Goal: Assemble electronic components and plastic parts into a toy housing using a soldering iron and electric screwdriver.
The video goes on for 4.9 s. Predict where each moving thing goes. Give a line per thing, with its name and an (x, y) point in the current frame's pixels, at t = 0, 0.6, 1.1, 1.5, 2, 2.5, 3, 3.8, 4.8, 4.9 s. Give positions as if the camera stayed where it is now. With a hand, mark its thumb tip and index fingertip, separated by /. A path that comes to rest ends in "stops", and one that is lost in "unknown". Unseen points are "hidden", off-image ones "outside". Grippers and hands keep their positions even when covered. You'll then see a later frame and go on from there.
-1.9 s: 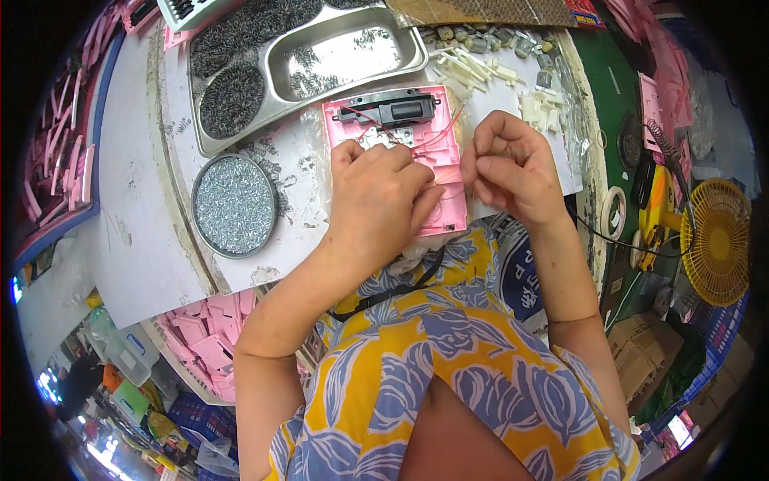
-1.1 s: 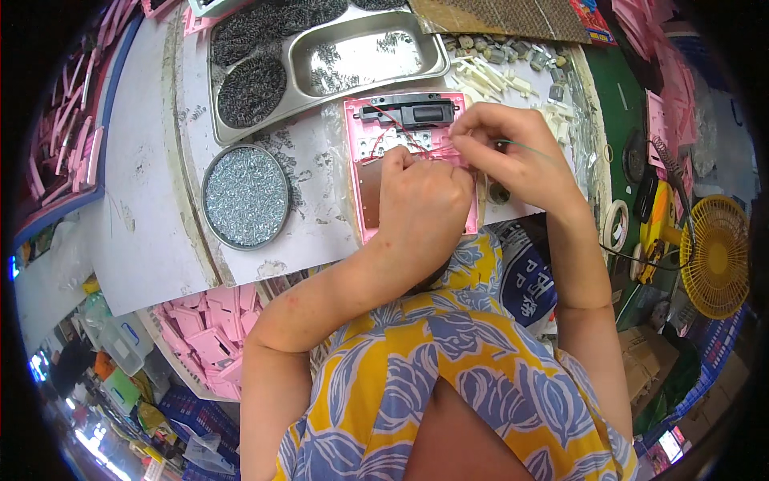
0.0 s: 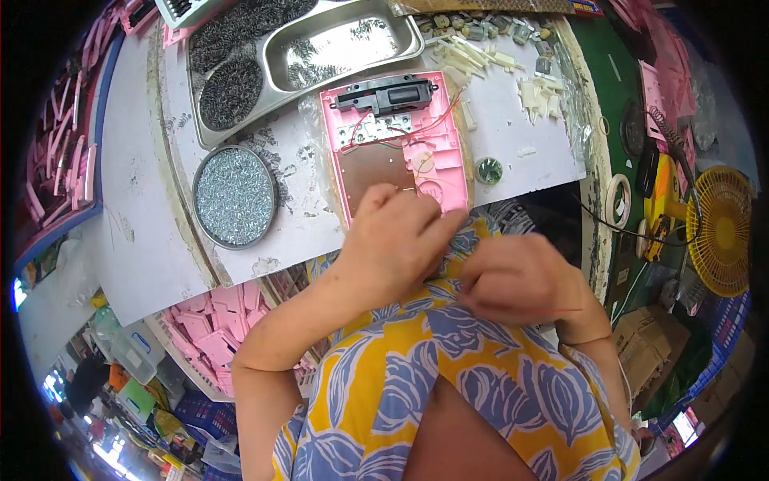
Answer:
left hand: (433, 246)/(460, 212) (380, 233)/(375, 228) (371, 281)/(370, 273) (368, 243)/(367, 227) (369, 252)/(373, 235) (360, 244)/(368, 226) (358, 240)/(362, 221) (334, 193)/(336, 165) (343, 35)/(342, 25) (387, 58)/(382, 40)
right hand: (470, 300)/(478, 292) (431, 249)/(422, 215) (373, 240)/(380, 226) outside unknown

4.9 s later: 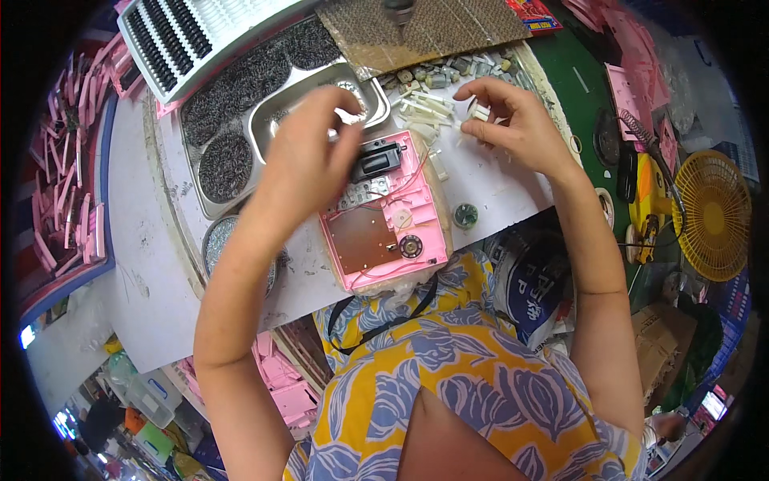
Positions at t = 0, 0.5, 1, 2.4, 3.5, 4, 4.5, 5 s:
white plastic latch: (479, 112) (481, 115) (498, 111) (491, 194) (409, 217) (415, 215) stops
small metal spring: hidden (461, 127) hidden (463, 181) (389, 224) hidden hidden hidden
left hand: (357, 127)/(350, 110) (453, 129)/(452, 114) (430, 123)/(433, 107) (396, 225)/(388, 216) (400, 262)/(401, 224) (396, 263)/(409, 226) (406, 199)/(411, 173) (446, 166)/(432, 168)
right hand: (466, 132)/(462, 107) (485, 117)/(473, 109) (496, 121)/(501, 86) (492, 213)/(470, 177) (426, 226)/(418, 211) (486, 79)/(496, 64) (479, 100)/(481, 82) (449, 179)/(444, 143)

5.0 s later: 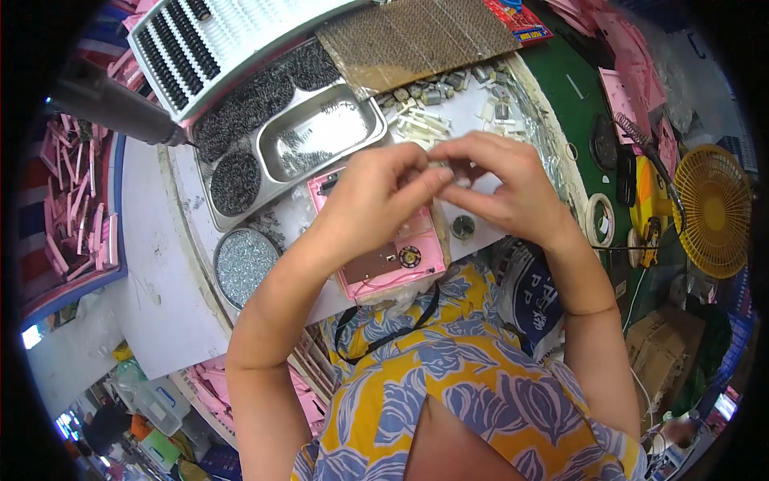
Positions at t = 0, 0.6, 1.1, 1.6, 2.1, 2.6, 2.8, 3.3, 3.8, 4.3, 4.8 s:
small silver motor: (442, 166) (503, 178) (485, 211) (467, 221) (432, 253) (428, 259) (424, 265) (421, 276) (452, 225) (433, 214) (412, 194)
left hand: (439, 179)/(428, 181) (414, 76)/(394, 72) (410, 77)/(409, 65) (387, 269)/(392, 260) (414, 278)/(400, 237) (410, 278)/(393, 241) (407, 281)/(392, 260) (402, 286)/(395, 277) (394, 206)/(390, 194) (347, 231)/(344, 225) (355, 218)/(348, 211)
right hand: (441, 191)/(434, 157) (502, 202)/(484, 158) (489, 230)/(475, 198) (475, 235)/(459, 208) (431, 276)/(411, 232) (426, 279)/(414, 240) (424, 278)/(413, 249) (431, 287)/(422, 278) (458, 238)/(454, 222) (439, 224)/(435, 202) (423, 198)/(419, 181)

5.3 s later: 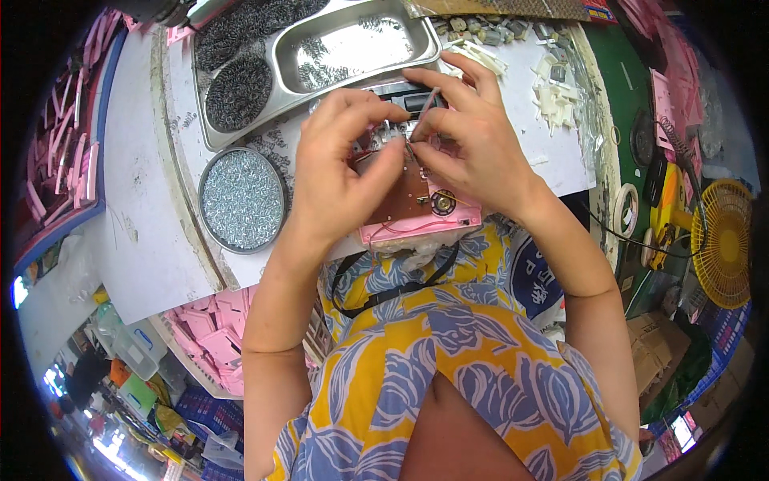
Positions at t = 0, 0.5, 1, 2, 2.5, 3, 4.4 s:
black soldering iron: (685, 160) (685, 160) (685, 160) (653, 212) (562, 194) (560, 197) (558, 186)
left hand: (404, 145)/(399, 125) (398, 193)/(398, 180) (435, 165)/(439, 150) (437, 149)/(431, 140) (440, 150)/(437, 138) (440, 149)/(437, 137) (446, 139)/(441, 127)
right hand: (424, 143)/(428, 133) (443, 154)/(444, 145) (461, 171)/(456, 159) (665, 225)/(656, 208) (536, 196)/(545, 176) (529, 200)/(541, 182) (532, 187)/(542, 168)

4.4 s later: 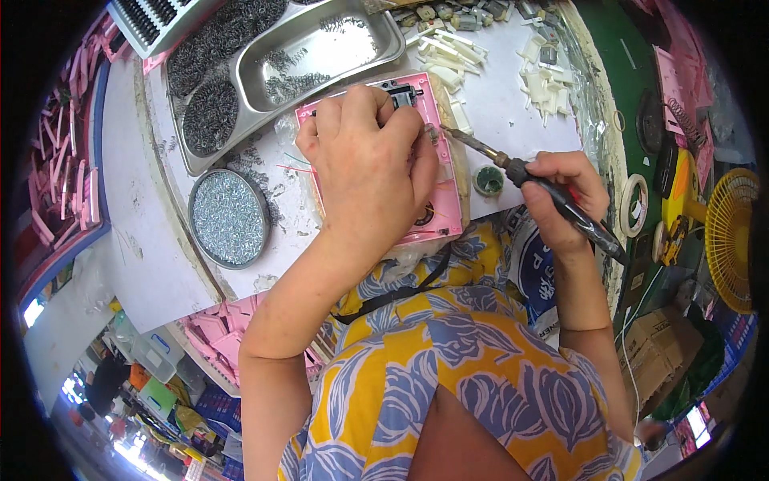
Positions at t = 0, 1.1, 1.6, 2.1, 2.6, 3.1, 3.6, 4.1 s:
black soldering iron: (543, 190) (363, 118) (314, 126) (476, 178) (432, 190) (436, 187) (432, 183) (442, 183)
thin red wire: hidden (385, 136) (372, 138) (376, 129) (374, 125) stops
left hand: (421, 142)/(413, 129) (384, 144)/(379, 138) (372, 145)/(378, 140) (368, 142)/(359, 142) stops
right hand: (519, 188)/(530, 166) (416, 142)/(399, 70) (388, 126)/(361, 59) (500, 169)/(507, 134) (470, 178)/(472, 150) (478, 173)/(476, 143) (472, 170)/(469, 141) (480, 172)/(481, 142)

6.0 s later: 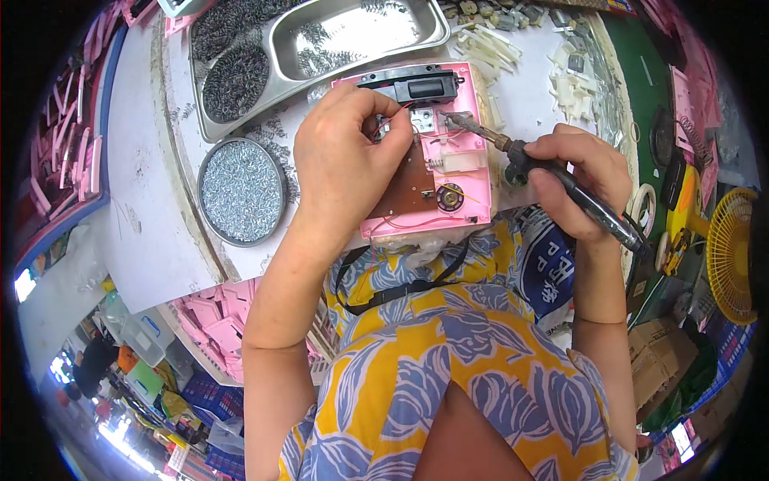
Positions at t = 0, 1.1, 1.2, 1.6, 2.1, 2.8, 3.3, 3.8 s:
black soldering iron: (547, 176) (601, 181) (606, 185) (606, 186) (598, 187) (593, 212) (561, 227) (555, 223)
thin red wire: (412, 106) (391, 112) stops
thin yellow wire: (451, 180) hidden hidden (432, 199) (461, 184) (458, 182) (449, 175) (448, 176)
left hand: (395, 115)/(386, 114) (459, 195)/(469, 174) (457, 181)/(458, 167) (450, 196)/(454, 184) (451, 187)/(454, 178) (441, 185)/(449, 174) (438, 181)/(435, 167) (439, 181)/(436, 170)
right hand: (529, 173)/(533, 149) (591, 189)/(599, 155) (600, 191)/(608, 159) (601, 189)/(608, 158) (589, 192)/(596, 159) (579, 217)/(591, 185) (535, 225)/(539, 204) (528, 222)/(531, 200)

